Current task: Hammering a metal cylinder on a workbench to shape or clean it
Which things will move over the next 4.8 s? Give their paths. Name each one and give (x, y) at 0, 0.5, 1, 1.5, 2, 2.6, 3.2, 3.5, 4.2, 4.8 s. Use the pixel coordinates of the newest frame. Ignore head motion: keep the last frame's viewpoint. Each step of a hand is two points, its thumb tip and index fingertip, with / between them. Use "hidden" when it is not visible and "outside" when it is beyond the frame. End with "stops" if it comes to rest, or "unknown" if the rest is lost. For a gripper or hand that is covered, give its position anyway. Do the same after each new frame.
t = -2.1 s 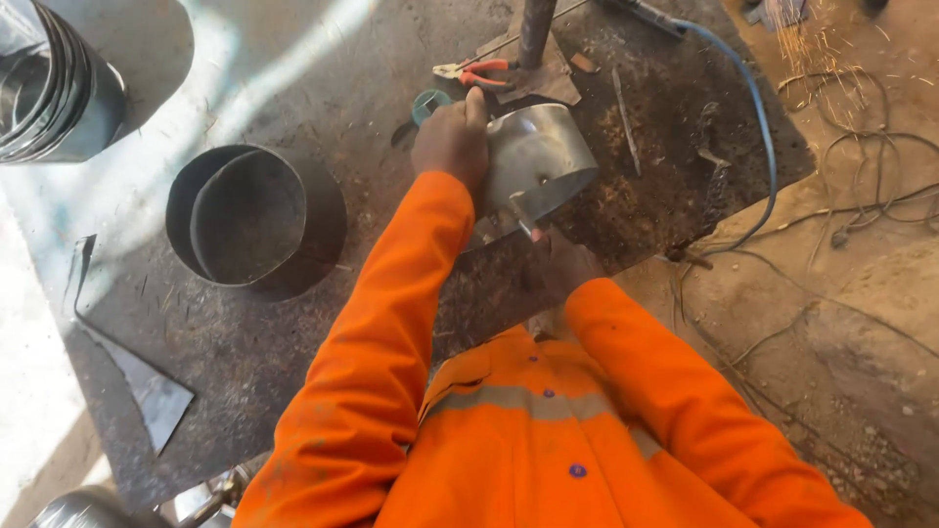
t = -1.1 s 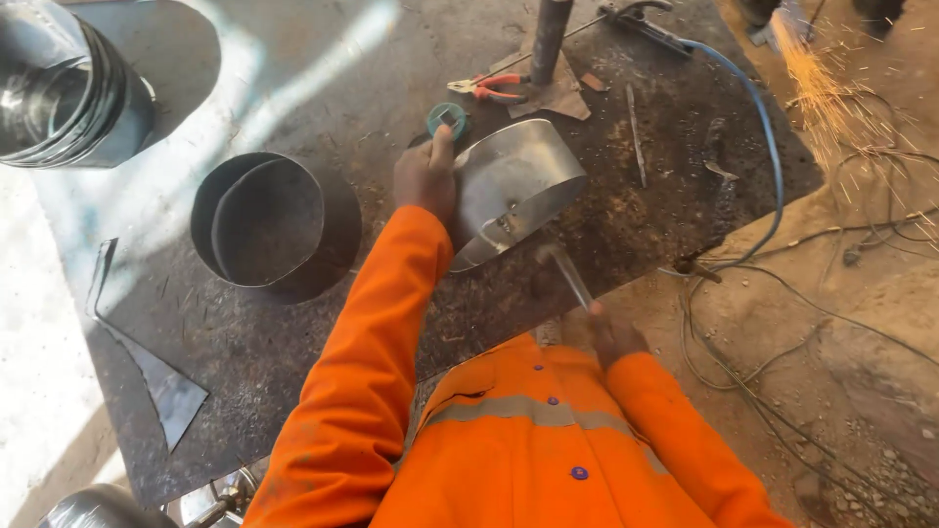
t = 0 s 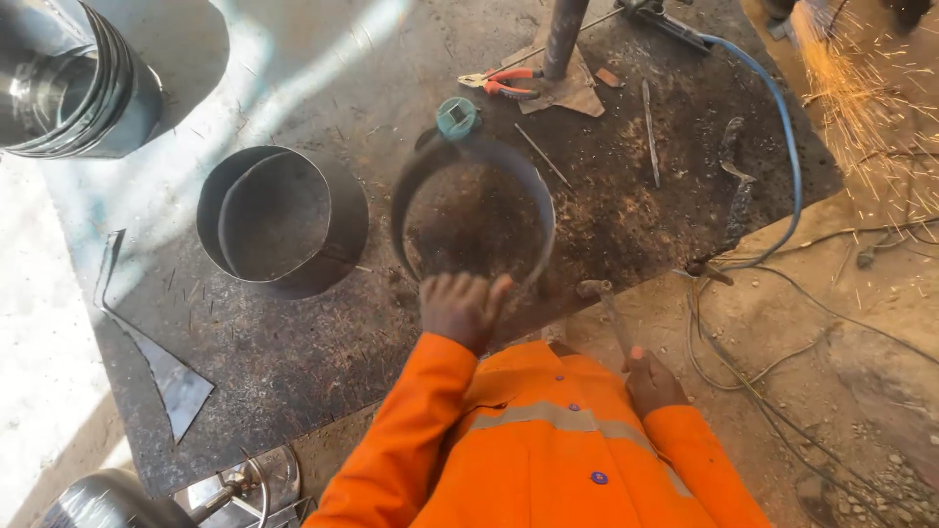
shiny welded steel cylinder: (472, 217) (485, 249) (476, 243) (501, 232) (515, 232) (504, 247) (487, 249) (489, 251) (503, 240) (505, 235)
hammer: (616, 321) (617, 319) (611, 319) (513, 282) (524, 272) (512, 282) (505, 293) (513, 277) (522, 270) (515, 273)
left hand: (512, 287)/(482, 298) (509, 325)/(491, 325) (421, 194)/(418, 225) (469, 159)/(456, 193) (478, 157)/(478, 200) (454, 173)/(460, 215) (421, 171)/(426, 223) (429, 170)/(434, 219) (456, 149)/(454, 200) (450, 141)/(450, 176)
right hand: (637, 352)/(622, 372) (639, 345)/(627, 378) (636, 349)/(621, 375) (536, 300)/(543, 312) (528, 287)/(530, 275) (528, 298)/(543, 309) (525, 317)/(545, 323) (528, 300)/(536, 306) (537, 293)/(550, 304) (531, 279)/(544, 295)

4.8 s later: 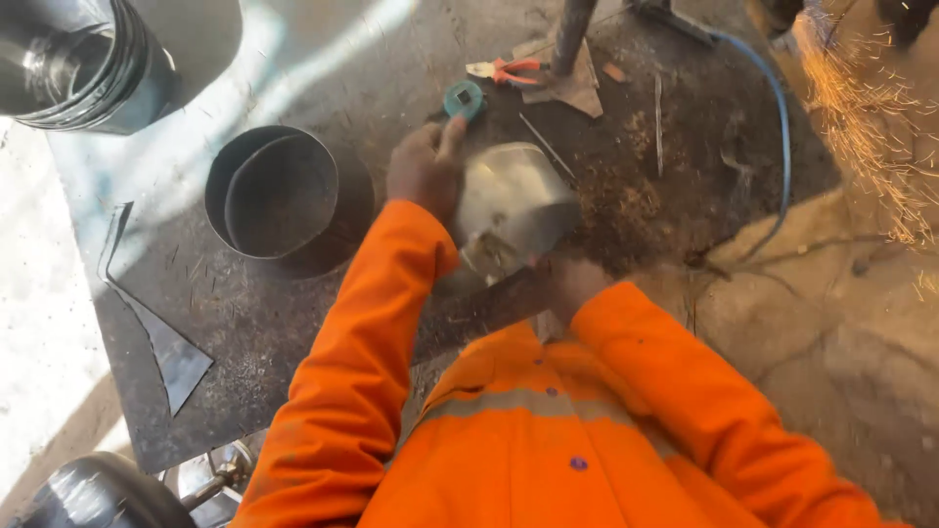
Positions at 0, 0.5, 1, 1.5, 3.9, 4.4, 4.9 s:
shiny welded steel cylinder: (509, 213) (503, 226) (508, 218) (517, 246) (493, 199) (480, 205) (473, 199)
hammer: (516, 257) (517, 254) (540, 255) (644, 341) (650, 298) (577, 218) (862, 87)
left hand: (458, 116)/(457, 153) (446, 125)/(435, 166) (455, 118)/(444, 160) (512, 237)/(506, 238) (472, 258)/(413, 218) (449, 273)/(404, 228) (449, 265)/(397, 218)
right hand: (533, 262)/(544, 279) (544, 277)/(557, 292) (565, 273)/(566, 287) (660, 369)/(648, 397) (659, 337)/(651, 368) (608, 258)/(603, 283) (824, 198)/(730, 205)

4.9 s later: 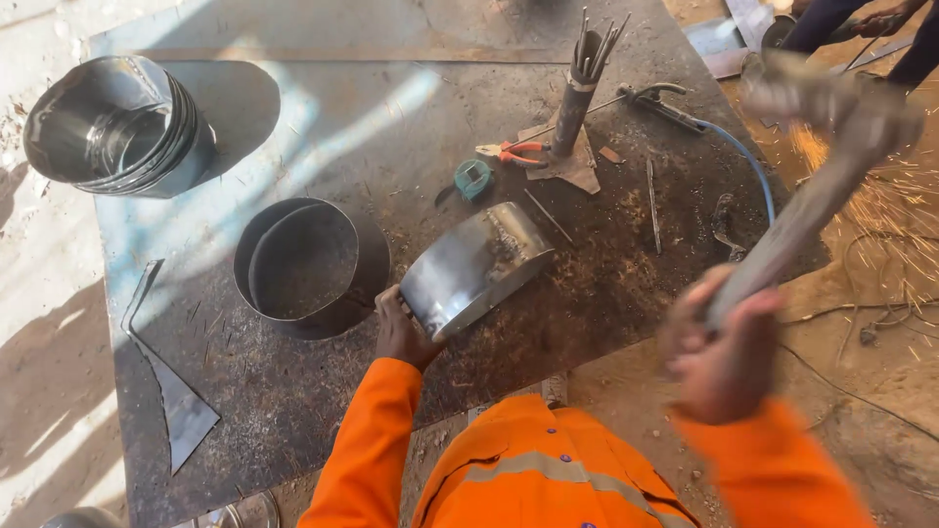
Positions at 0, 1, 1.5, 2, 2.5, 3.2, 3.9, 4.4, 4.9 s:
shiny welded steel cylinder: (475, 271) (467, 288) (477, 290) (473, 279) (476, 274) (506, 318) (524, 307) (523, 278) (503, 271)
hammer: (800, 213) (562, 310) (823, 316) (722, 267) (635, 272) (652, 380) (627, 369) (713, 270) (628, 245)
left hand: (451, 333)/(404, 288) (435, 347)/(394, 293) (440, 354)/(401, 300) (455, 339)/(396, 293) (432, 334)/(391, 282) (455, 342)/(433, 316) (462, 338)/(444, 307) (482, 337)/(450, 276) (453, 326)/(423, 265)
right hand: (774, 305)/(702, 300) (588, 346)/(588, 378) (769, 383)/(694, 355) (765, 346)/(721, 359) (666, 318)/(647, 349) (651, 417)/(650, 446) (621, 409)/(638, 442) (735, 336)/(716, 351) (671, 295)/(653, 324)

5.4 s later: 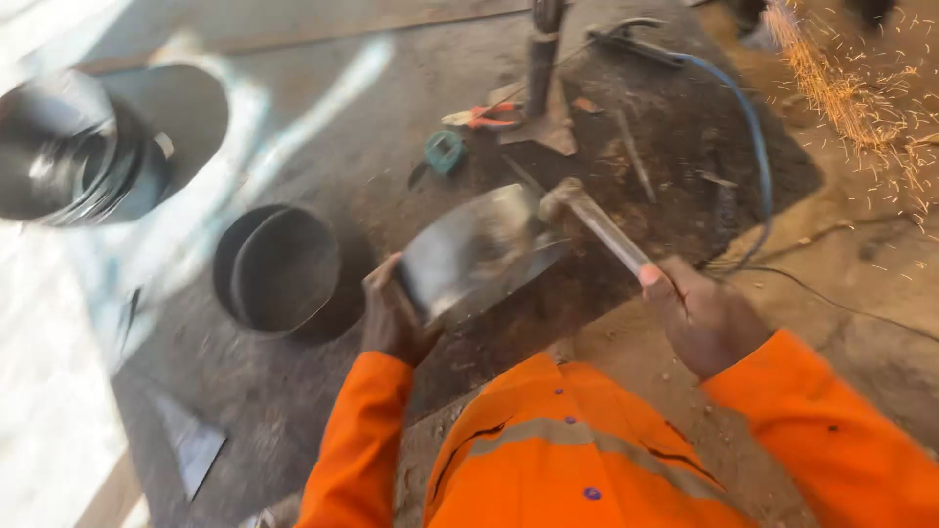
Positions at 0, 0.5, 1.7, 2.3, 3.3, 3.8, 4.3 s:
shiny welded steel cylinder: (481, 255) (498, 257) (546, 279) (548, 272) (538, 277) (490, 261) (483, 245)
hammer: (609, 235) (605, 267) (931, 286) (848, 221) (882, 273) (666, 301) (631, 327)
left hand: (451, 316)/(399, 262) (453, 315)/(417, 248) (489, 313)/(478, 252) (496, 307)/(486, 244) (499, 321)/(470, 258) (442, 270)/(417, 250) (441, 320)/(419, 295)
right hand: (648, 273)/(650, 283) (643, 314)/(646, 353) (896, 360)/(790, 327) (896, 308)/(816, 330) (852, 341)/(740, 323) (689, 349)/(661, 375) (644, 367)/(633, 395)

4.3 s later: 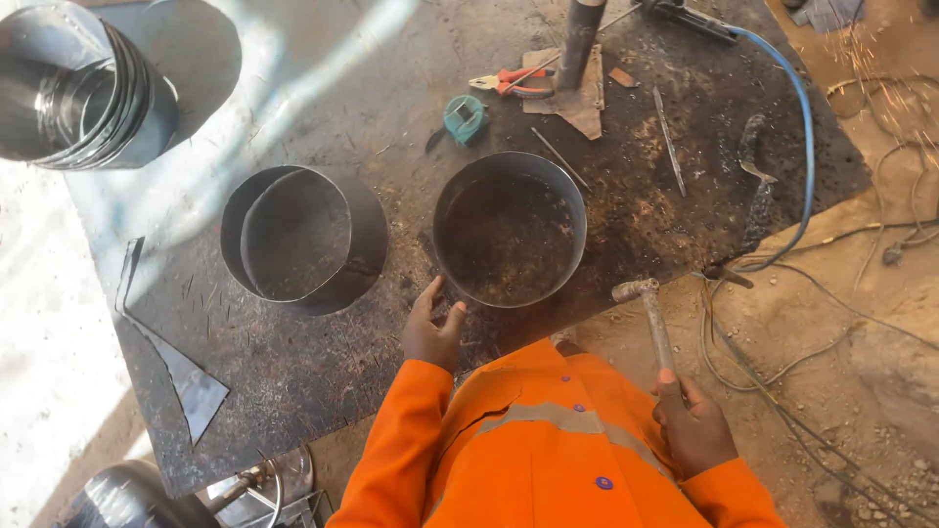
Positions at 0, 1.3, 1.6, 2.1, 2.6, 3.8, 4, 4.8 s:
shiny welded steel cylinder: (509, 230) (551, 207) (556, 210) (562, 219) (580, 214) (515, 238) (515, 238) (496, 247)
hammer: (657, 327) (763, 131) (635, 214) (654, 225) (762, 221) (675, 339) (658, 326) (689, 279)
left hand: (460, 305)/(439, 278) (551, 128)/(530, 172) (565, 112)/(545, 102) (589, 108)/(572, 68) (601, 102)/(606, 79) (548, 334)/(543, 329) (491, 316)/(482, 337) (444, 234)/(437, 284)
right hand: (667, 370)/(652, 395) (793, 212)/(738, 244) (667, 265)/(660, 287) (687, 278)/(668, 311) (732, 293)/(711, 273) (684, 375)/(670, 406) (669, 365)/(660, 391) (699, 325)/(683, 341)

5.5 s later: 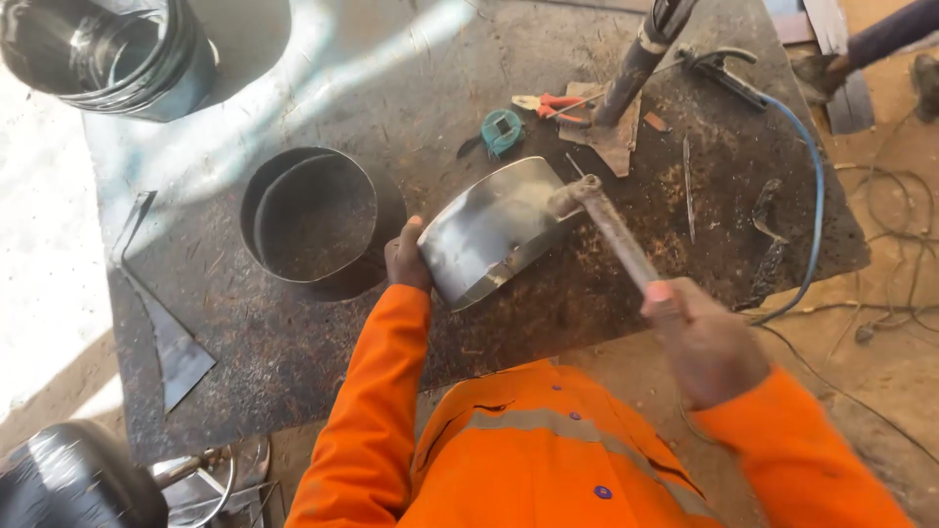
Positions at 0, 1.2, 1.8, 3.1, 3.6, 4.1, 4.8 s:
shiny welded steel cylinder: (496, 233) (501, 234) (513, 229) (526, 248) (501, 234) (513, 284) (529, 297)
hammer: (621, 239) (639, 307) (618, 258) (654, 349) (655, 363) (602, 331) (593, 340)
left hand: (417, 221)/(424, 253) (423, 187)/(404, 230) (443, 186)/(433, 216) (565, 344)/(553, 308) (423, 234)/(439, 231) (425, 292)/(432, 321) (431, 311)/(456, 336)
right hand: (649, 289)/(646, 312) (663, 352)/(648, 383) (655, 308)/(636, 335) (657, 387)/(650, 395) (655, 397)/(643, 412) (631, 383)/(635, 406) (597, 351)/(601, 356)

